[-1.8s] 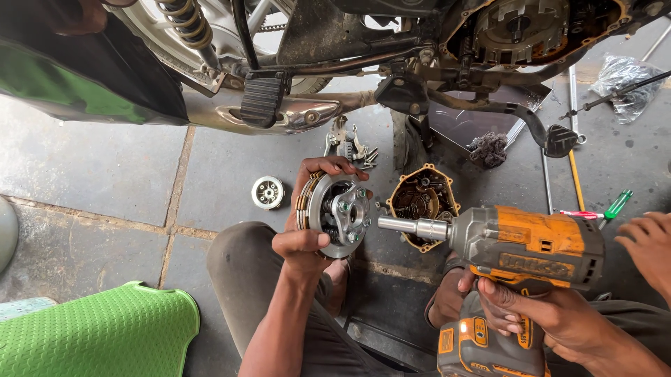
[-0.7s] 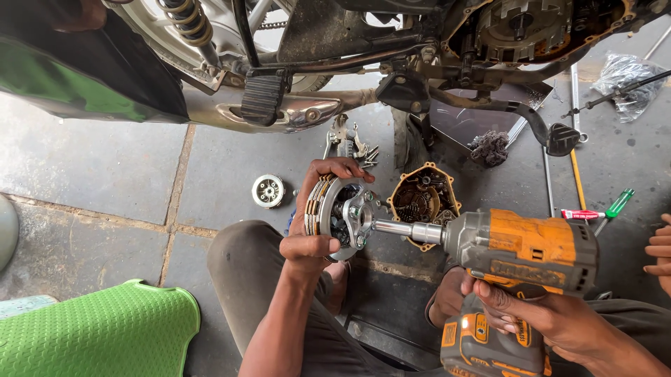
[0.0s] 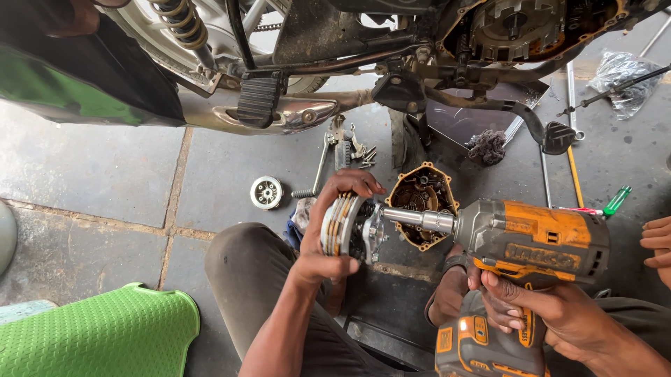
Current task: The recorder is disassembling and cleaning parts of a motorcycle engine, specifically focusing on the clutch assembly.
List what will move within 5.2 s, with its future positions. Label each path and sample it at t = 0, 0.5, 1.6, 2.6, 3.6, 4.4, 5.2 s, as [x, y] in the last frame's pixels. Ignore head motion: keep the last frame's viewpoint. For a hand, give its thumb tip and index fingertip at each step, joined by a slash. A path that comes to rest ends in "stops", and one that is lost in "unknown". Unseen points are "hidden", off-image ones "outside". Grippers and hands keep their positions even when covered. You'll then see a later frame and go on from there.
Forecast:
left hand: [352, 264]/[367, 197] [352, 264]/[367, 196] [353, 262]/[367, 194] [347, 253]/[362, 185] [358, 258]/[368, 188] [361, 258]/[368, 189] [351, 252]/[362, 182]

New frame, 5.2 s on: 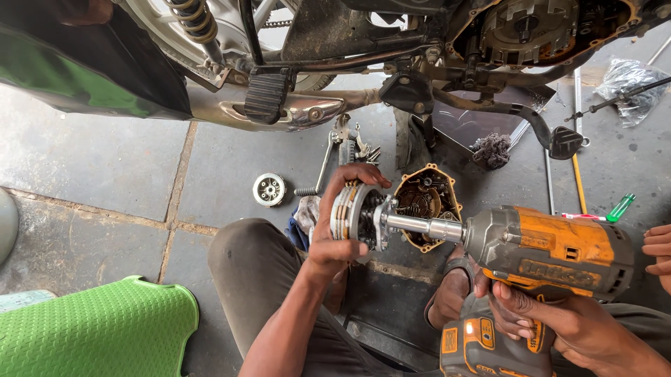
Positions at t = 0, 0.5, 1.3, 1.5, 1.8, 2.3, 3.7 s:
orange and grey cordless impact wrench: [547, 253] [526, 258] [530, 260] [543, 260] [534, 255] [528, 260] [529, 261]
round clutch assembly with stacked plates: [355, 219] [344, 214] [344, 215] stops
square silver clutch lifter plate with bolts: [383, 222] [369, 213] [369, 214] [364, 214] [356, 214] [367, 221] [366, 220]
left hand: [361, 250]/[373, 181] [340, 237]/[353, 170] [340, 238]/[358, 171] [332, 235]/[351, 168] [325, 237]/[342, 169] [340, 249]/[354, 178] [338, 248]/[353, 177]
right hand: [501, 291]/[488, 295] [486, 295]/[475, 300] [491, 300]/[482, 302] [498, 302]/[485, 297] [491, 290]/[481, 291] [486, 297]/[481, 298] [486, 298]/[482, 300]

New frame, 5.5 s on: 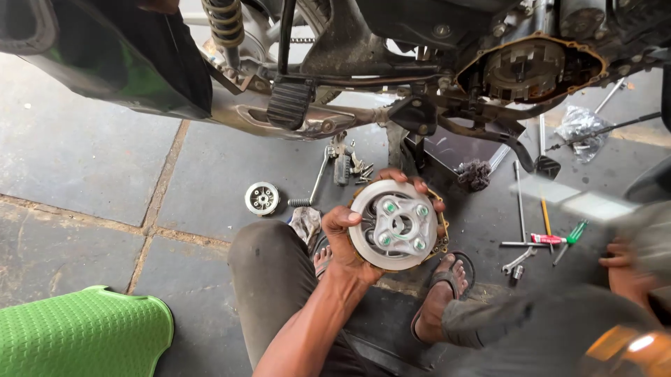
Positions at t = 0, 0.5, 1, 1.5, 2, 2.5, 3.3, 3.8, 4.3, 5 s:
orange and grey cordless impact wrench: hidden [553, 271] hidden hidden hidden [500, 305] stops
round clutch assembly with stacked plates: [392, 225] [356, 220] [365, 227] [376, 234] [397, 235] [367, 224] [308, 198] [305, 197] [310, 199] [329, 194]
square silver clutch lifter plate with bolts: [402, 224] [369, 221] [385, 225] [389, 223] [399, 231] [383, 218] [350, 208] [349, 211] hidden hidden
bunch of dark clutch coil springs: hidden hidden hidden hidden hidden hidden [308, 198] [306, 197] [311, 198] [341, 179]
left hand: [354, 218]/[400, 181] [314, 219]/[359, 172] [326, 226]/[369, 180] [338, 229]/[382, 185] [365, 234]/[399, 186] [343, 225]/[369, 185] [285, 203]/[292, 185] [282, 201]/[288, 188] [289, 198]/[293, 188] [306, 190]/[316, 178]

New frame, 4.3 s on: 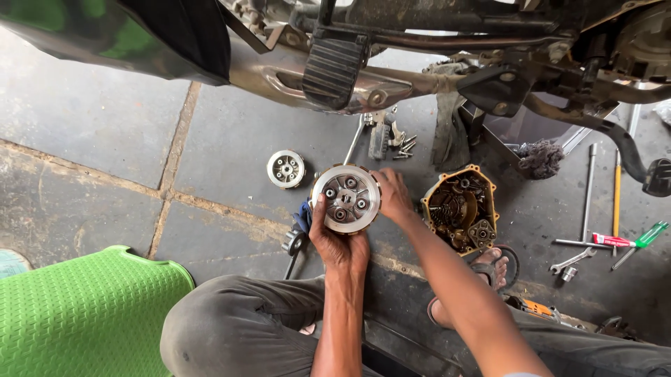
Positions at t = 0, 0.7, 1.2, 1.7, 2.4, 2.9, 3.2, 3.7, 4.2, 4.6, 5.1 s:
round clutch assembly with stacked plates: [346, 199] [375, 206] [377, 202] [371, 200] [370, 204] [290, 193] [308, 200] [310, 193] [305, 199] stops
bunch of dark clutch coil springs: [346, 198] [393, 186] [376, 189] [418, 187] [385, 205] [410, 176] [397, 193] [375, 169] [365, 170] [371, 176] hidden
left hand: [320, 198]/[324, 182] [345, 196]/[356, 176] [340, 192]/[358, 174] [337, 188]/[358, 173] [346, 189]/[359, 179] [275, 189]/[275, 187] [297, 193]/[297, 188] [310, 198]/[287, 192] [359, 175]/[358, 164] [360, 173]/[358, 163] [365, 164]/[359, 151]
right hand: [372, 193]/[374, 168] [398, 194]/[400, 176] [365, 200]/[372, 178] [391, 192]/[393, 187] [365, 221]/[369, 200] [414, 153]/[403, 164] [392, 173]/[387, 179] [366, 168]/[371, 163] [369, 175]/[371, 161] [369, 187]/[378, 160] [450, 186]/[445, 177]

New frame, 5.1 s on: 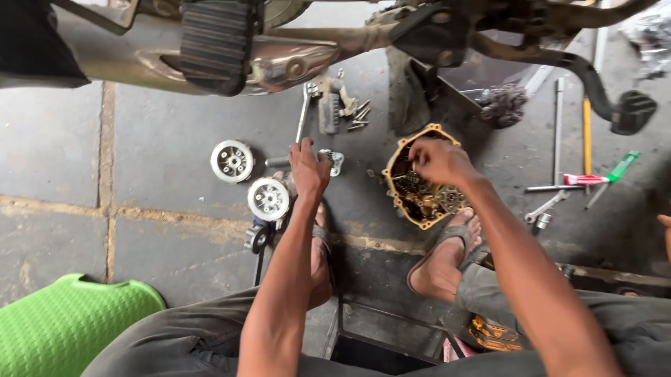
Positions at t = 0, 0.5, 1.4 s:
left hand: [319, 154]/[310, 141] [323, 150]/[314, 136] [453, 312]/[436, 260]
right hand: [413, 165]/[407, 156] [427, 182]/[402, 169] [511, 316]/[509, 233]

